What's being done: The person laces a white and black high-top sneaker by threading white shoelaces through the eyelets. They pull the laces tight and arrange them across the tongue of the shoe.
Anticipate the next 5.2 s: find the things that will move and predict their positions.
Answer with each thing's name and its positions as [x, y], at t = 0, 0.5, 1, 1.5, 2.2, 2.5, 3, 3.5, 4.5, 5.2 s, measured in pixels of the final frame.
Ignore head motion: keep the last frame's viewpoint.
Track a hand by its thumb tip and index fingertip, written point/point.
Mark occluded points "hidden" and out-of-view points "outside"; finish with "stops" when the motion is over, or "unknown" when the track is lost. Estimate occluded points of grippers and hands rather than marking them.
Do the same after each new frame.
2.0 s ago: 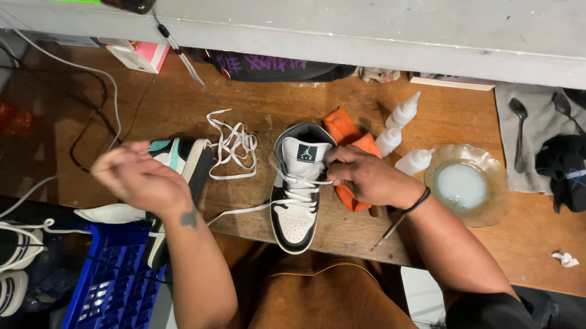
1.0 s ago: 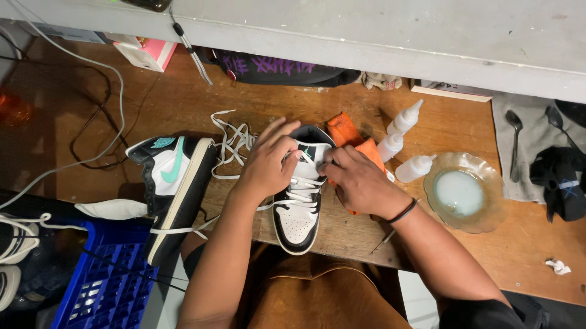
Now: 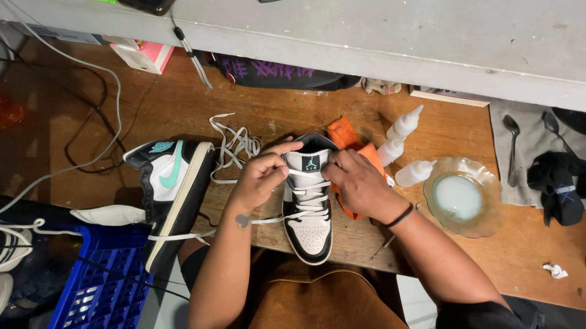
white and black high-top sneaker: [309, 199] [328, 202] [326, 203] [326, 203] [329, 199] [335, 199] [340, 196] [342, 195] [330, 195] [329, 201]
white shoelace: [309, 197] [327, 201] [300, 195] [285, 209] [324, 203] [329, 200] [338, 199] [345, 199] [305, 214] [324, 202]
left hand: [287, 169]/[285, 180] [319, 185]/[313, 185] [177, 194]/[197, 213] [262, 185]/[257, 163] [308, 186]/[308, 182] [321, 177]/[318, 173] [328, 178]/[326, 174] [335, 205]/[331, 206] [316, 209]/[312, 209] [305, 173]/[295, 172]
right hand: [336, 177]/[329, 177] [345, 190]/[331, 173] [338, 187]/[325, 183] [302, 194]/[308, 179] [332, 177]/[331, 170] [342, 172]/[342, 167] [352, 169]/[355, 167] [351, 167]/[356, 165] [309, 212]/[302, 209] [342, 178]/[335, 183]

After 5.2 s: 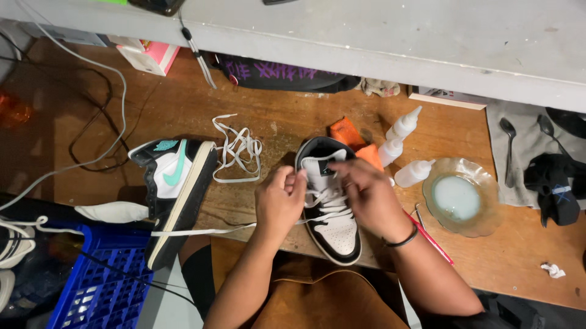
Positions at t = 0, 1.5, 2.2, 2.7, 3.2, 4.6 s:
white shoelace: [324, 201] [307, 204] [307, 204] [307, 204] [291, 196] [316, 201]
left hand: [305, 172]/[296, 172] [293, 174]/[297, 177] [295, 175]/[297, 177] [298, 179]/[299, 179] [171, 177]/[173, 189] [301, 182]/[296, 177]
right hand: [342, 177]/[335, 181] [309, 180]/[311, 183] [302, 174]/[312, 183] [308, 178]/[303, 178] [319, 187]/[310, 183] [312, 175]/[315, 158]

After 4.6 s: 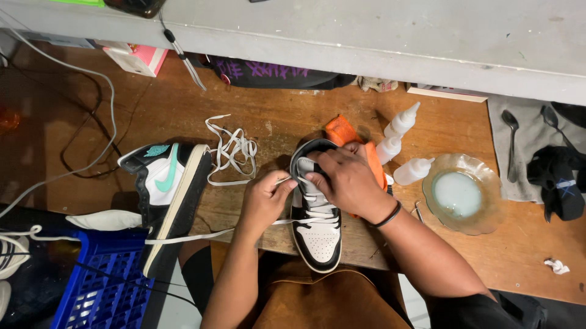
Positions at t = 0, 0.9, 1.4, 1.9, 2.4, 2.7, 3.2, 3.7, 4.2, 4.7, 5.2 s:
white shoelace: [313, 203] [298, 194] [309, 205] [314, 206] [313, 205] [314, 207] [313, 206] [313, 206] [315, 206] [319, 206] [320, 203]
left hand: [297, 183]/[292, 178] [167, 191]/[171, 177] [274, 184]/[279, 180] [288, 181]/[290, 177] [290, 175]/[291, 178] [288, 168]/[289, 174] [290, 169]/[288, 172] [292, 170]/[287, 169] [301, 180]/[293, 143] [305, 182]/[297, 162] [293, 188]/[290, 169]
right hand: [308, 177]/[310, 159] [310, 176]/[293, 169] [308, 175]/[293, 159] [306, 175]/[292, 159] [306, 177]/[304, 169] [303, 174]/[299, 167] [303, 174]/[299, 172] [301, 177]/[298, 171] [302, 174]/[299, 168] [304, 172]/[303, 168] [375, 147]/[374, 148]

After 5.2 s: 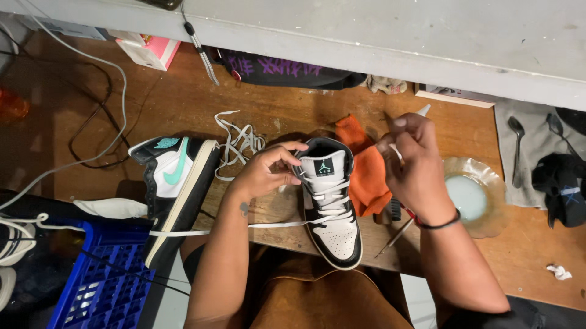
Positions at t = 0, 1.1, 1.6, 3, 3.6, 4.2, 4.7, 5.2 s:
white shoelace: [330, 199] [336, 194] [339, 191] [348, 195] [337, 199] [323, 199] [319, 200] hidden
left hand: [302, 184]/[300, 165] [306, 184]/[313, 163] [297, 181]/[316, 160] [340, 180]/[341, 178] [334, 183]/[327, 184] [287, 229]/[286, 209] [256, 208]/[265, 197] unknown
right hand: [386, 146]/[386, 147] [378, 163]/[380, 165] [433, 160]/[429, 164] [359, 172]/[351, 169] [352, 178]/[350, 176] [352, 243]/[342, 245] [326, 251]/[317, 252] [325, 252]/[314, 252]

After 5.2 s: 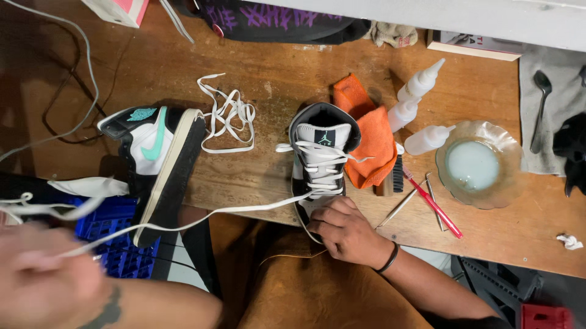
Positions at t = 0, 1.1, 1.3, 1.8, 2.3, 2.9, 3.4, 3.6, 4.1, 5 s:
white shoelace: hidden [316, 179] [314, 178] [313, 165] [319, 169] [315, 165] [317, 167] [317, 167] [324, 172] [329, 175]
right hand: [318, 228]/[307, 229] [313, 237]/[299, 233] [278, 265]/[258, 241] [320, 193]/[309, 188] [341, 182]/[329, 182] [319, 193]/[311, 190] [314, 188]/[318, 194] [318, 187]/[317, 188] [324, 194]/[325, 200] [368, 182]/[363, 179]

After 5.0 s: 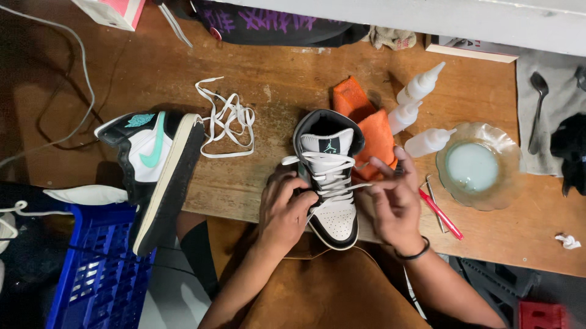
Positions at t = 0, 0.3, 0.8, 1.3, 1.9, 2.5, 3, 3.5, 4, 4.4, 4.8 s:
white and black high-top sneaker: [329, 179] [330, 180] [329, 178] [331, 181] [328, 182] [331, 181] [340, 184] [344, 179] [334, 177] stops
white shoelace: [332, 181] [334, 181] [347, 184] [327, 176] [346, 185] [332, 175] [335, 175] [341, 179] [348, 178] [351, 176] [347, 172]
left hand: [319, 197]/[315, 198] [328, 208]/[320, 200] [304, 212]/[313, 208] [323, 204]/[321, 204] [318, 205]/[310, 210] [314, 202]/[314, 206] [317, 207]/[315, 209] [343, 211]/[326, 184] [344, 210]/[332, 181] stops
right hand: [372, 188]/[366, 185] [386, 184]/[380, 179] [546, 180]/[541, 179] [342, 196]/[341, 191] [557, 171]/[530, 174] [336, 202]/[335, 189] [344, 192]/[344, 189] [356, 177]/[349, 183] [379, 149]/[374, 175] [395, 147]/[389, 173] [399, 166]/[385, 189]

